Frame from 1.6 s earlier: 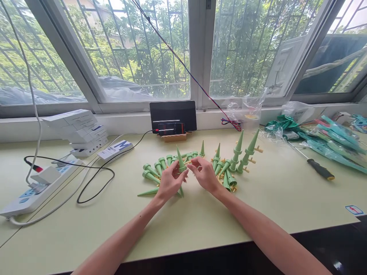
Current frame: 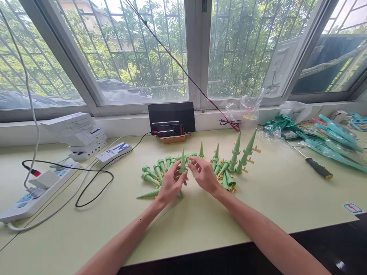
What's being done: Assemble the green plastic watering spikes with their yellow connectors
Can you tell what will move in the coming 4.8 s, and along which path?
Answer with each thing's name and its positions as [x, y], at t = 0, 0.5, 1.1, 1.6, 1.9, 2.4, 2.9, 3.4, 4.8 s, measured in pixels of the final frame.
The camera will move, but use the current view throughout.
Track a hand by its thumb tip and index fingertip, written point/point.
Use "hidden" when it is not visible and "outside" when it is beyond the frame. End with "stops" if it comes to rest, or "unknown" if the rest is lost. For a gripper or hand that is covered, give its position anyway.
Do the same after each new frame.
right hand: [189, 164]/[187, 161] [188, 168]/[185, 165] [189, 167]/[190, 176] [189, 166]/[193, 175] [189, 167]/[193, 176] [190, 164]/[192, 174] [191, 165]/[192, 171] [191, 165]/[194, 173] [187, 167]/[191, 178]

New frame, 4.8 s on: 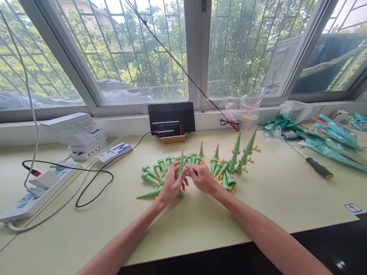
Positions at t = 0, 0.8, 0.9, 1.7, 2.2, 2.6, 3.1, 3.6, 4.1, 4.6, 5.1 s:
left hand: [187, 169]/[185, 165] [184, 168]/[182, 165] [184, 167]/[182, 165] [185, 168]/[181, 166] [185, 167]/[181, 167] [182, 167]/[181, 169] [183, 167]/[182, 168] [184, 167]/[180, 173] [184, 167]/[179, 173] [183, 167]/[179, 173] [180, 165]/[184, 166]
right hand: [187, 167]/[191, 178] [189, 165]/[191, 171] [189, 166]/[191, 172] [187, 169]/[185, 171] [186, 170]/[183, 170] [186, 172]/[182, 171] [185, 170]/[183, 166] [184, 172]/[181, 167] [183, 173]/[181, 166] [183, 174]/[181, 167] [185, 171]/[183, 164]

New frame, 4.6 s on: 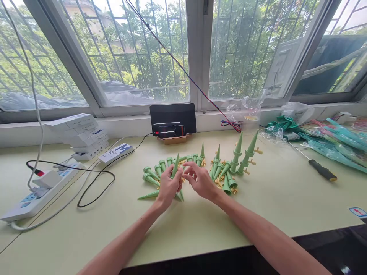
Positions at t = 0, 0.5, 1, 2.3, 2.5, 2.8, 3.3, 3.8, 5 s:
green watering spike with yellow connector: [175, 167] [177, 166] [178, 168] [179, 170] [179, 170] [180, 170] [180, 168] [181, 167] [187, 167]
left hand: [184, 168]/[180, 174] [181, 166]/[185, 167] [179, 165]/[185, 167] [179, 165]/[185, 169] [180, 166]/[185, 172] [181, 166]/[184, 172] [181, 166]/[186, 164] [181, 165]/[186, 163] [185, 173]/[191, 163]
right hand: [184, 175]/[182, 168] [186, 172]/[184, 165] [188, 170]/[185, 164] [186, 173]/[182, 162] [186, 173]/[182, 165] [186, 173]/[182, 169] [185, 174]/[185, 172] [186, 172]/[186, 174] [194, 165]/[191, 169]

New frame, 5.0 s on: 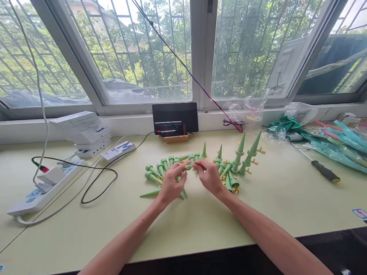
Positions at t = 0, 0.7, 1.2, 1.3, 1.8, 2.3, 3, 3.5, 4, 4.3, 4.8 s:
left hand: [186, 172]/[192, 162] [188, 170]/[192, 166] [189, 171]/[186, 166] [189, 171]/[185, 166] [187, 171]/[185, 159] [190, 172]/[186, 161] [186, 169]/[185, 171] [186, 170]/[182, 176] [189, 172]/[186, 164] [188, 172]/[187, 162] [189, 173]/[189, 165]

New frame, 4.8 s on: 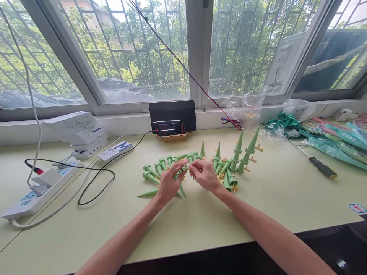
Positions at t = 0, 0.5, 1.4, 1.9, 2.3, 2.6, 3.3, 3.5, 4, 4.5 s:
green watering spike with yellow connector: [184, 167] [183, 168] [184, 173] stops

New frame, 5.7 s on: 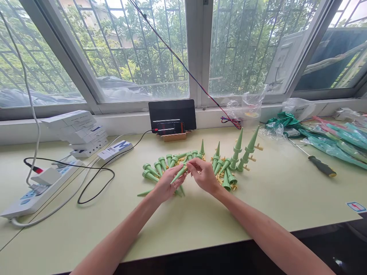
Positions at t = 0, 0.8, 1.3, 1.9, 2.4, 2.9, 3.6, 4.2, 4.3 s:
green watering spike with yellow connector: [181, 173] [173, 161] [189, 187] stops
left hand: [184, 165]/[186, 169] [183, 163]/[179, 160] [192, 177]/[189, 181] [181, 169]/[184, 169] [182, 174]/[185, 175] [183, 175]/[185, 178] [181, 171]/[183, 176] [184, 167]/[188, 167] [184, 167]/[188, 167]
right hand: [188, 165]/[187, 169] [192, 163]/[191, 165] [196, 163]/[194, 166] [196, 163]/[196, 168] [195, 165]/[195, 170] [194, 167]/[195, 171] [192, 166]/[194, 171] [188, 167]/[184, 163] [188, 167]/[184, 163]

